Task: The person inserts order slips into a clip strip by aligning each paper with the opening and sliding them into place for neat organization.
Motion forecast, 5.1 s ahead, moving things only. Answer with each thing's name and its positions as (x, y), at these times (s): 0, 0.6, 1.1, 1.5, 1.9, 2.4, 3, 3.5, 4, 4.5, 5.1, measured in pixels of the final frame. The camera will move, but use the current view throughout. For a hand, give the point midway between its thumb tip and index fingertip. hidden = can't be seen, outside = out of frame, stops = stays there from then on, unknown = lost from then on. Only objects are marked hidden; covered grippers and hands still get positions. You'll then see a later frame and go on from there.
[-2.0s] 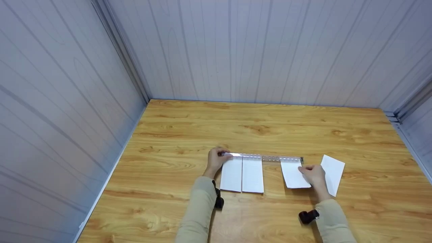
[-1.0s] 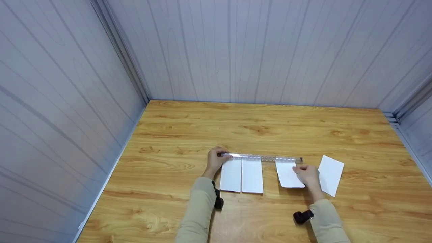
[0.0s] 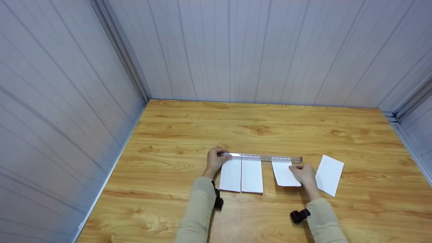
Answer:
white paper order slip: (285, 171) (282, 171) (280, 171) (278, 171) (277, 171) (276, 171) (275, 171) (273, 173) stops
right hand: (290, 166) (286, 167) (283, 167) (282, 167) (280, 167) (279, 167) (279, 167) (278, 166) (279, 166) (284, 168) (299, 167)

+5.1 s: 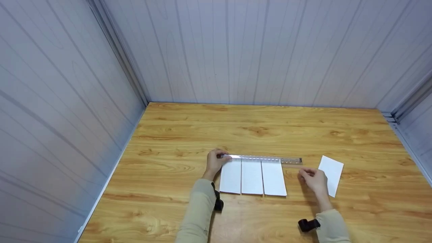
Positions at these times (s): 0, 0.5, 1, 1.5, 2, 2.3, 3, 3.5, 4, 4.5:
right hand: (299, 169) (312, 169) (328, 169) (338, 168) (341, 169) (339, 169) stops

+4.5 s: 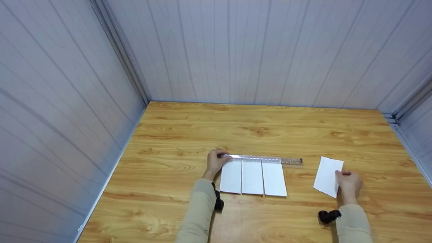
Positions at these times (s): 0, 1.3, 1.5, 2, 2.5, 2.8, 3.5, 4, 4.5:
white paper order slip: (329, 177) (331, 178) (331, 178) (328, 181) (324, 182) (322, 182) (316, 181) (314, 179) (311, 178)
right hand: (338, 172) (342, 177) (341, 177) (336, 177) (331, 176) (329, 176) (323, 175) (320, 173) (317, 171)

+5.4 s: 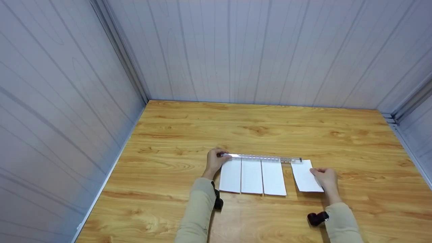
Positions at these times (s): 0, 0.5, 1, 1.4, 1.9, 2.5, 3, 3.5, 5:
white paper order slip: (306, 175) (303, 176) (301, 175) (299, 175) (297, 175) (296, 175) stops
right hand: (311, 169) (309, 169) (307, 169) (305, 169) (303, 169) (301, 169) (301, 169) (300, 169) (308, 158)

